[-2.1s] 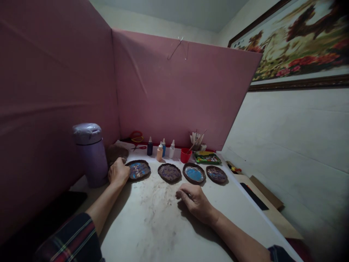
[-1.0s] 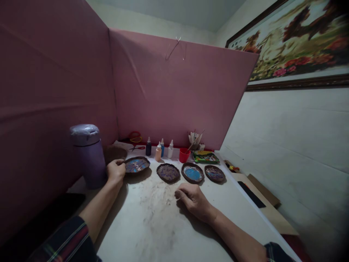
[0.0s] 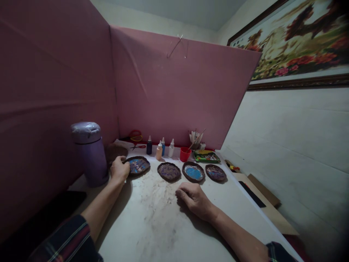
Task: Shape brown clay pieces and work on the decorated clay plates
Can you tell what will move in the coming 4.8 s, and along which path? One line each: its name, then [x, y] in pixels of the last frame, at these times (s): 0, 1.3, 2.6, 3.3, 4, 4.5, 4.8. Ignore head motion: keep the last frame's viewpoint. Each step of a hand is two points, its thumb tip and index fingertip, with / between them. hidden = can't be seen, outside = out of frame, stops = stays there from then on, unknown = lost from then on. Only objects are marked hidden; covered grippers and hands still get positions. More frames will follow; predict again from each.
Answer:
brown clay plate with bright blue center: [194, 172] [194, 172] [193, 171] [186, 169] stops
left hand: [127, 162]/[126, 157] [168, 177]/[169, 180] [158, 173]/[161, 176] stops
right hand: [178, 191]/[180, 200] [178, 188]/[178, 193] [192, 178]/[192, 179] [180, 175]/[181, 175] [216, 168]/[214, 169] [217, 180]/[217, 177] [218, 179]/[216, 178]

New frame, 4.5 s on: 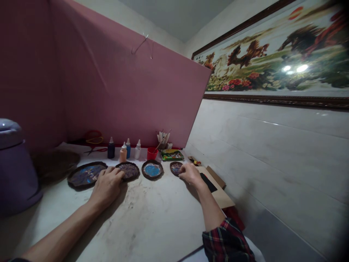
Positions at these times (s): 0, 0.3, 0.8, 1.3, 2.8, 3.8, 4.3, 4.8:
right hand: [180, 176]/[179, 174] [180, 175]/[179, 174] [170, 171]/[170, 171] [184, 163]/[184, 167] [181, 166]/[182, 168] [186, 160]/[187, 164] [179, 157]/[179, 157] [173, 159]/[174, 158]

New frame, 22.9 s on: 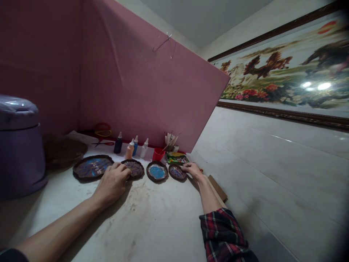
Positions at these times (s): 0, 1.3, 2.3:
right hand: [182, 164]/[181, 164] [173, 165]/[171, 163] [173, 164]/[170, 164]

